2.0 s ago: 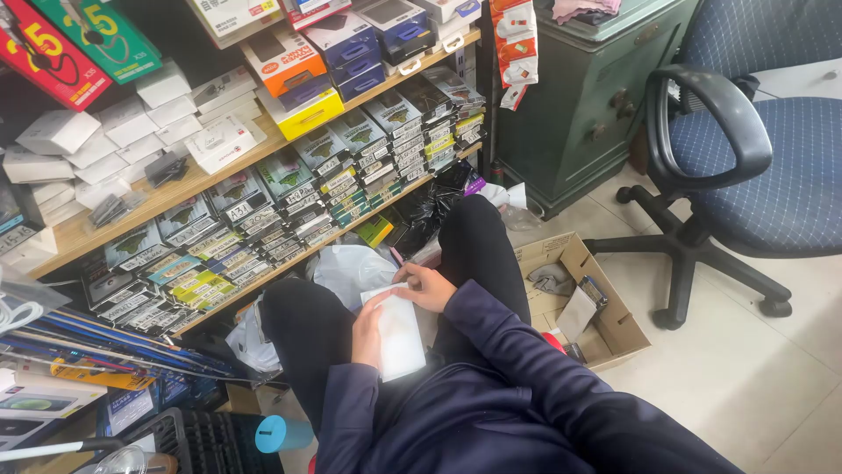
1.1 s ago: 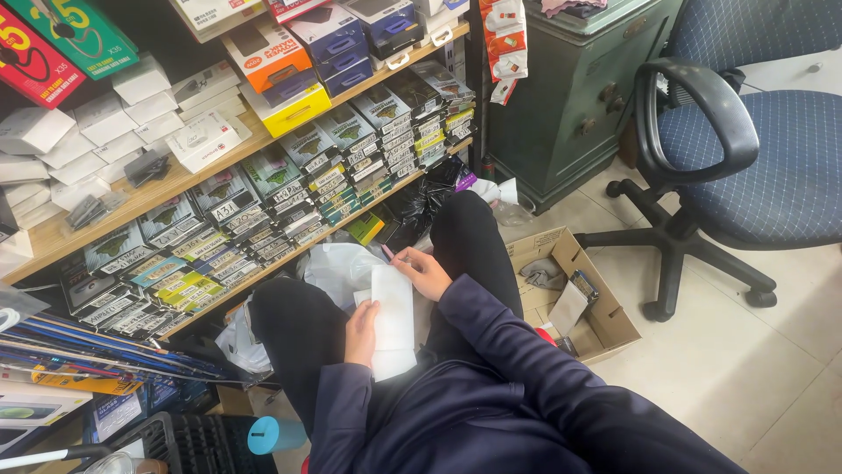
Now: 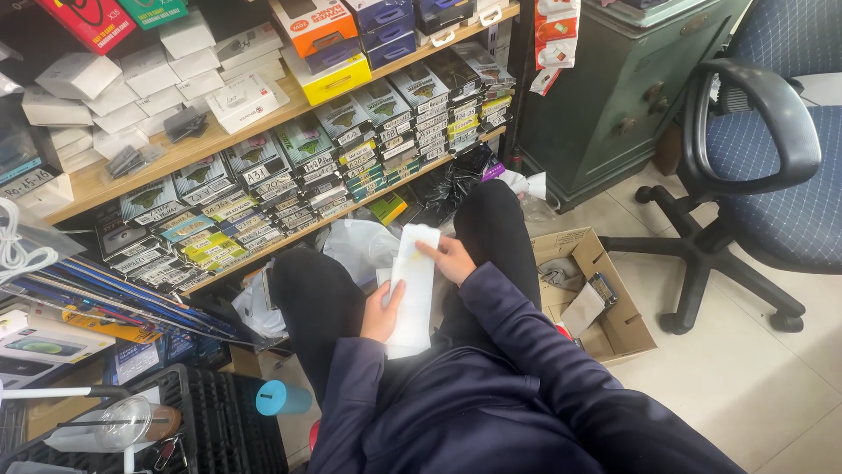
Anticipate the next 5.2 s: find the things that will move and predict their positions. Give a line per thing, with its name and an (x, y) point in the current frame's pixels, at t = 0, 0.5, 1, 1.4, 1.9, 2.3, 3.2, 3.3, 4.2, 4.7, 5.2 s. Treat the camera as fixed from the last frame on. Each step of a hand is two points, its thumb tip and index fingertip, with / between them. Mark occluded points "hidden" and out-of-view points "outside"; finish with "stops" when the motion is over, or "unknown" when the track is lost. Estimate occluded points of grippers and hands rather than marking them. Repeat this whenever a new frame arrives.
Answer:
screen protector with gold logo: (416, 261) (427, 244) (415, 252) (407, 247) (392, 246) (409, 246) (411, 249) (404, 247) (411, 249) (394, 246) (401, 247)
left hand: (407, 282)/(410, 284) (393, 279)/(400, 280) (393, 277)/(395, 273) (390, 274)/(389, 271) (377, 274)/(378, 270) (389, 275)/(390, 272) (389, 275)/(389, 272) (387, 276)/(390, 271) (389, 274)/(389, 271) (379, 274)/(385, 270) (379, 275)/(383, 271)
right hand: (415, 242)/(420, 250) (429, 224)/(428, 236) (417, 244)/(410, 225) (404, 256)/(394, 248) (396, 293)/(382, 290) (417, 243)/(418, 216) (409, 255)/(405, 233) (394, 290)/(380, 274) (417, 242)/(420, 212) (398, 282)/(389, 284) (409, 252)/(407, 228)

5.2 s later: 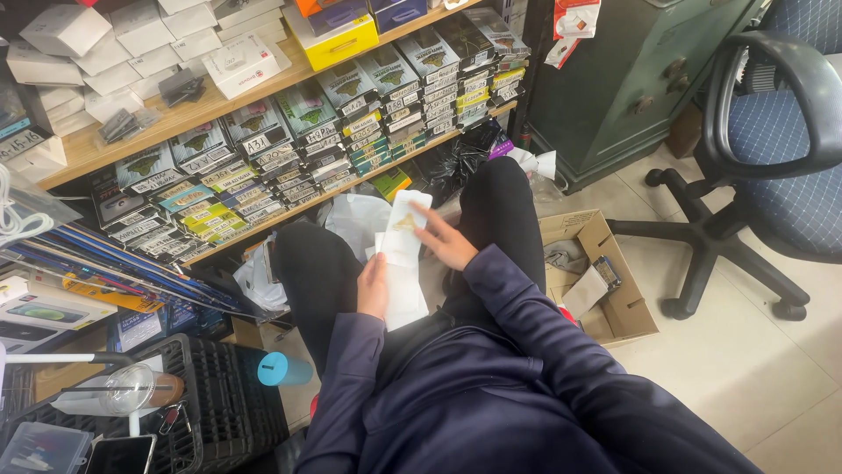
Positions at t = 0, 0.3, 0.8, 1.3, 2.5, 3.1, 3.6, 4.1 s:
right hand: (415, 229)/(413, 205) (403, 259)/(391, 267) (420, 220)/(421, 197) (420, 220)/(418, 195) (423, 220)/(423, 198) (412, 229)/(405, 215) (404, 259)/(389, 251) (422, 218)/(421, 196)

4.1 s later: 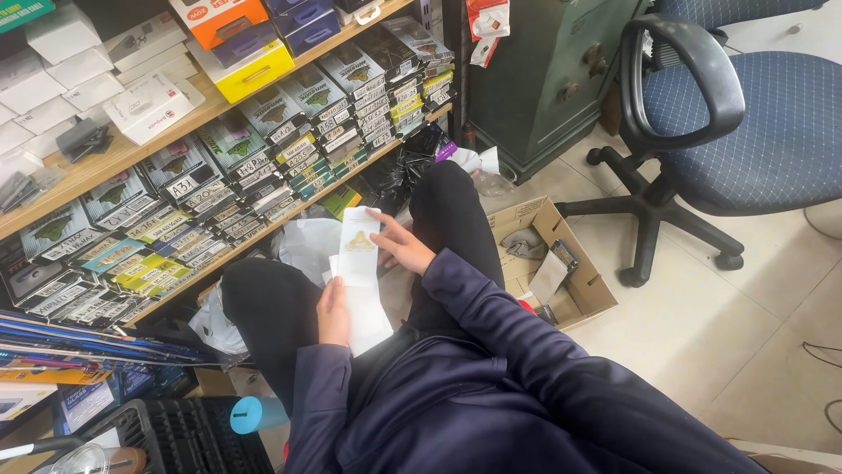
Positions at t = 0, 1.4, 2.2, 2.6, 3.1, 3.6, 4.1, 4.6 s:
right hand: (371, 235)/(367, 212) (354, 288)/(341, 278) (355, 287)/(339, 278) (370, 237)/(373, 204) (367, 241)/(360, 219) (356, 288)/(344, 290) (368, 239)/(367, 209) (359, 258)/(348, 247)

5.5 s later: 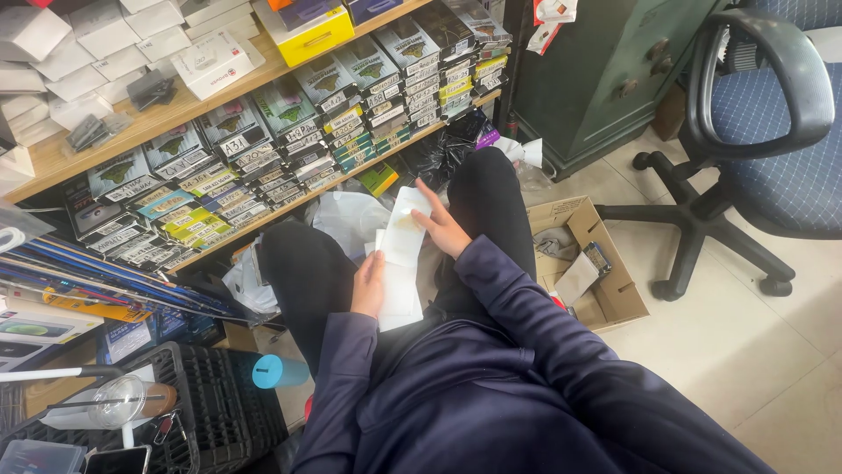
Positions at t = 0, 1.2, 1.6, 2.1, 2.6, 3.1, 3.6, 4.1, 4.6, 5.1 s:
screen protector with gold logo: (407, 221) (386, 217) (405, 220) (397, 218) (399, 221) (403, 221) (406, 225) (415, 208) (409, 206) (402, 218)
right hand: (411, 211)/(415, 181) (392, 255)/(381, 261) (414, 208)/(417, 181) (392, 242)/(380, 233) (388, 256)/(374, 246) (419, 202)/(431, 184) (405, 219)/(407, 216) (415, 203)/(417, 203) (411, 207)/(410, 207) (404, 218)/(402, 215)

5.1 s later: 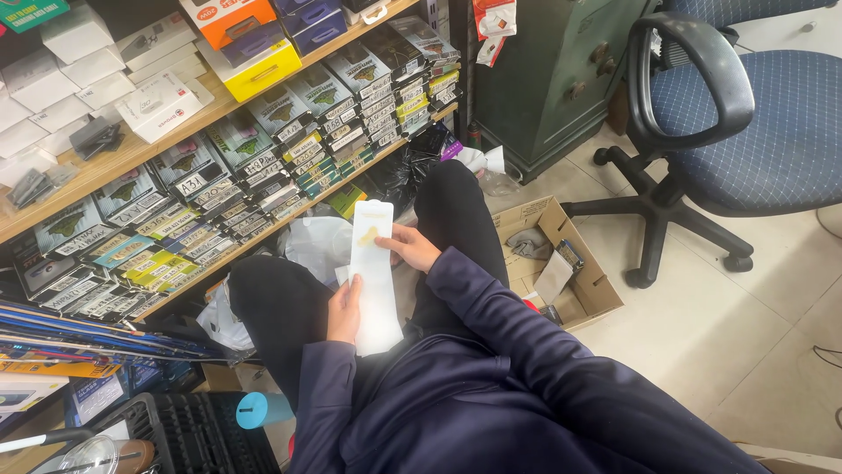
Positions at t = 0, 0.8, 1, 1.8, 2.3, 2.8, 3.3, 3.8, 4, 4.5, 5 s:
screen protector with gold logo: (371, 238) (370, 249) (371, 252) (405, 205) (543, 243) (544, 276) (543, 271) (551, 283) stops
left hand: (363, 273)/(364, 272) (366, 277)/(367, 276) (368, 276)/(370, 276) (364, 280)/(376, 275) (377, 291)/(380, 283) (378, 291)/(381, 284) (379, 291)/(381, 284) (370, 293)/(379, 283) (371, 291)/(378, 279) (369, 283)/(363, 266) (359, 279)/(343, 262)
right hand: (373, 238)/(371, 236) (371, 249)/(371, 223) (375, 246)/(372, 214) (430, 188)/(428, 183) (575, 237)/(586, 241) (563, 293)/(566, 291) (560, 290)/(561, 287) (557, 241)/(561, 236) (510, 174)/(510, 169) (376, 248)/(378, 242) (381, 247)/(380, 235)

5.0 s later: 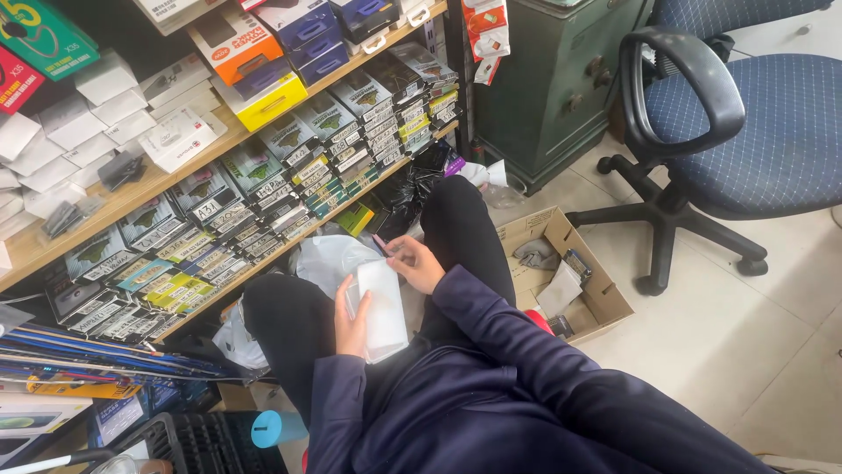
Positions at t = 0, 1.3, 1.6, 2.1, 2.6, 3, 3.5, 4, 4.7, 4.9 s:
screen protector with gold logo: hidden (390, 279) (389, 264) (402, 229) (384, 256) stops
left hand: (368, 292)/(352, 276) (386, 297)/(387, 294) (384, 294)/(385, 291) (376, 293)/(375, 289) (372, 293)/(374, 289) (369, 292)/(367, 286) stops
right hand: (389, 260)/(387, 248) (389, 244)/(390, 246) (384, 245)/(386, 248) (405, 226)/(399, 239) (375, 254)/(382, 254) (382, 254)/(385, 225) (373, 261)/(367, 244) (367, 291)/(355, 287) (369, 274)/(359, 268) (387, 251)/(387, 223)

